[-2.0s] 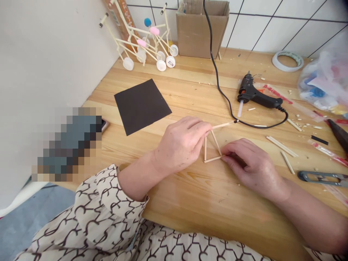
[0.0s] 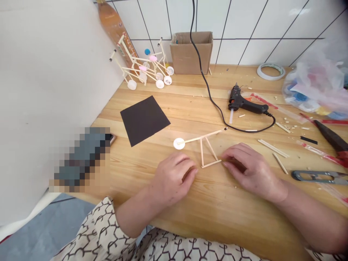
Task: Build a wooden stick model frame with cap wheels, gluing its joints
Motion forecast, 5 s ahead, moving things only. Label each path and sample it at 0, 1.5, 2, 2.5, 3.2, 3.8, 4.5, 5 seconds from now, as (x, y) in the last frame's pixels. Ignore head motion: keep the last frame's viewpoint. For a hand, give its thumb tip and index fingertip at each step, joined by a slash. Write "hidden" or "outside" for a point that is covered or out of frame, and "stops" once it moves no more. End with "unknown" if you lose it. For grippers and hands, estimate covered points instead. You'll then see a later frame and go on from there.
left hand: (194, 169)/(198, 170) (201, 167)/(203, 167) stops

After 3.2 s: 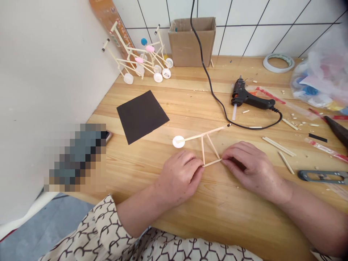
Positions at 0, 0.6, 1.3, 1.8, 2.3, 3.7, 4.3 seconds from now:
left hand: (202, 167)/(205, 167) (202, 166)/(204, 167) (201, 167)/(205, 167) (201, 166)/(206, 167) (202, 166)/(205, 167) (179, 148)/(183, 148) (204, 190)/(208, 187)
right hand: (225, 159)/(224, 162) (226, 159)/(223, 162) (226, 159)/(223, 162) (225, 159)/(224, 162) (225, 159)/(224, 161) (256, 135)/(255, 133) (245, 170)/(234, 170)

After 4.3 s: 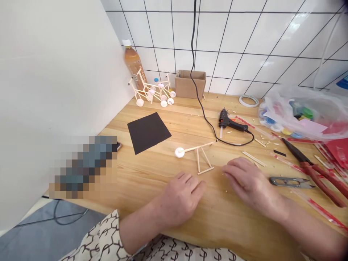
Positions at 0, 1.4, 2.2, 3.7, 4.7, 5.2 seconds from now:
left hand: (199, 191)/(202, 189) (197, 185)/(201, 182) stops
right hand: (229, 174)/(221, 174) (221, 177)/(212, 174) stops

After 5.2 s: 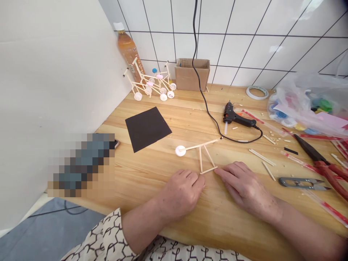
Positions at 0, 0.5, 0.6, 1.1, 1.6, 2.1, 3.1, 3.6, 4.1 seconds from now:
red-handled long-nose pliers: (321, 164) (321, 164) (321, 164) (321, 164) (321, 164) (321, 164) (280, 187) (262, 198) (251, 193)
left hand: (202, 185)/(203, 183) (201, 184)/(203, 183) (202, 185)/(203, 183) (201, 185)/(204, 183) (200, 180)/(202, 180) (193, 173)/(197, 174) (196, 178)/(199, 180) stops
right hand: (225, 178)/(214, 175) (225, 178)/(215, 174) (226, 178)/(215, 174) (226, 179)/(215, 174) (240, 172)/(231, 171) (320, 168)/(322, 163) unknown

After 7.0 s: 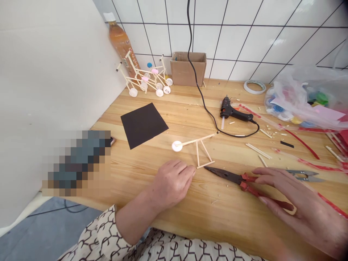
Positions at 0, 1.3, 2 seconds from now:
left hand: (192, 172)/(194, 174) (188, 170)/(192, 173) (177, 126)/(180, 126)
right hand: (262, 197)/(250, 184) (247, 162)/(236, 158) (245, 117)/(240, 112)

